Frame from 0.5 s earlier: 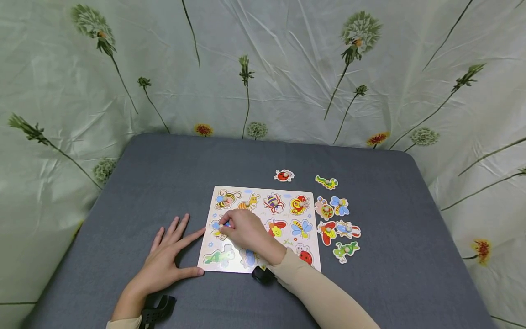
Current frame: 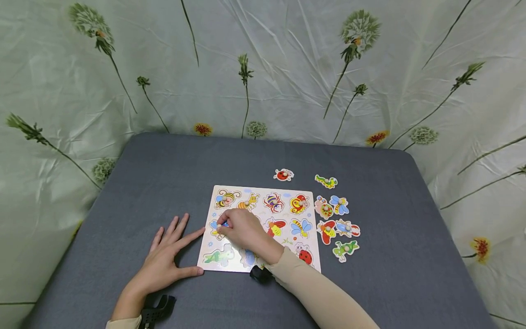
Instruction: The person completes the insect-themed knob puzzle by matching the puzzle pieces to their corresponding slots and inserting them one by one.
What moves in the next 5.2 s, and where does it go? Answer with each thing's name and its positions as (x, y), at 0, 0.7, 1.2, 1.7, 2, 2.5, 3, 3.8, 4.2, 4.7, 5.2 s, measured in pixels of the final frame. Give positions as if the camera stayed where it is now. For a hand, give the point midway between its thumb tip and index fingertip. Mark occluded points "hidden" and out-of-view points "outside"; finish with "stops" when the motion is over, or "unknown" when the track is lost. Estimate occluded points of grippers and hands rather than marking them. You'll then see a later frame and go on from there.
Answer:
right hand: (215, 229) (216, 229) (214, 226) (228, 213) (238, 206) (257, 193) (284, 181) (318, 172) (329, 173) (329, 177) (327, 180)

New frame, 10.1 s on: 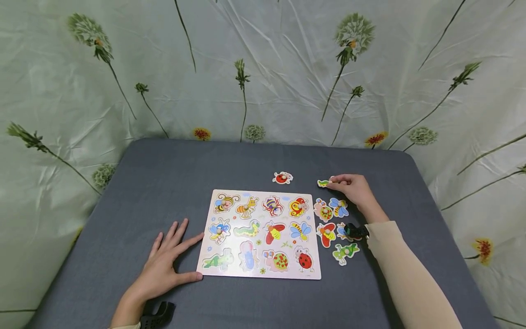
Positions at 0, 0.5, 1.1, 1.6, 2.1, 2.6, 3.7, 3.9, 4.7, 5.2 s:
green caterpillar puzzle piece: (326, 183) (324, 181) (315, 183) (306, 186) (296, 193) (287, 199) (260, 213) (256, 216) (247, 227) (245, 229)
right hand: (328, 183) (326, 183) (316, 184) (308, 188) (298, 194) (288, 201) (260, 215) (256, 218) (246, 229) (243, 233)

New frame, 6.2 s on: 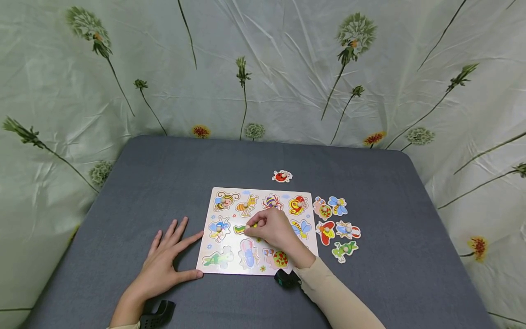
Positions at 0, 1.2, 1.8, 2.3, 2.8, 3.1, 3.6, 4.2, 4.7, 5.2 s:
right hand: (243, 232) (244, 233) (252, 225) (265, 216) (283, 215) (298, 217) (318, 227) (329, 233) (330, 235) (326, 232)

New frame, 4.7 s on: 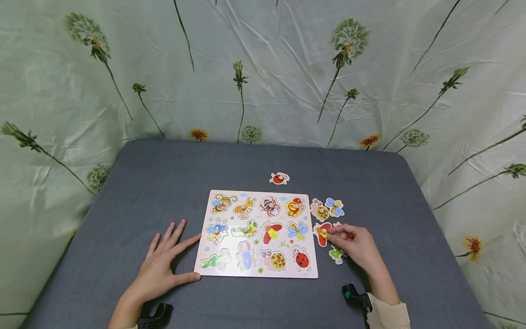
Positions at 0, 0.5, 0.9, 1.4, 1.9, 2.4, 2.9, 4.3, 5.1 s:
red-winged firefly puzzle piece: (324, 233) (323, 232) (322, 231) (323, 232) (322, 231) (318, 230) (306, 229) (277, 232) (270, 233)
right hand: (326, 236) (323, 233) (321, 233) (324, 232) (324, 231) (319, 231) (307, 230) (276, 232) (269, 233)

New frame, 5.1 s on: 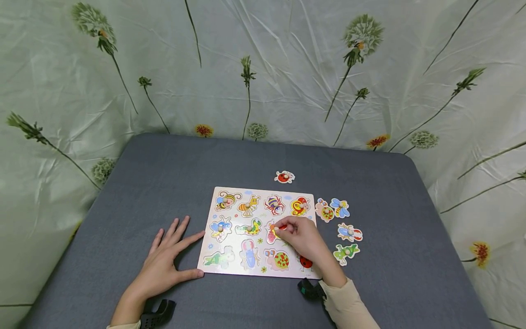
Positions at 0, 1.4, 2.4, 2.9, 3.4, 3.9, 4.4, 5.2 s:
right hand: (273, 233) (305, 211) (342, 201) stops

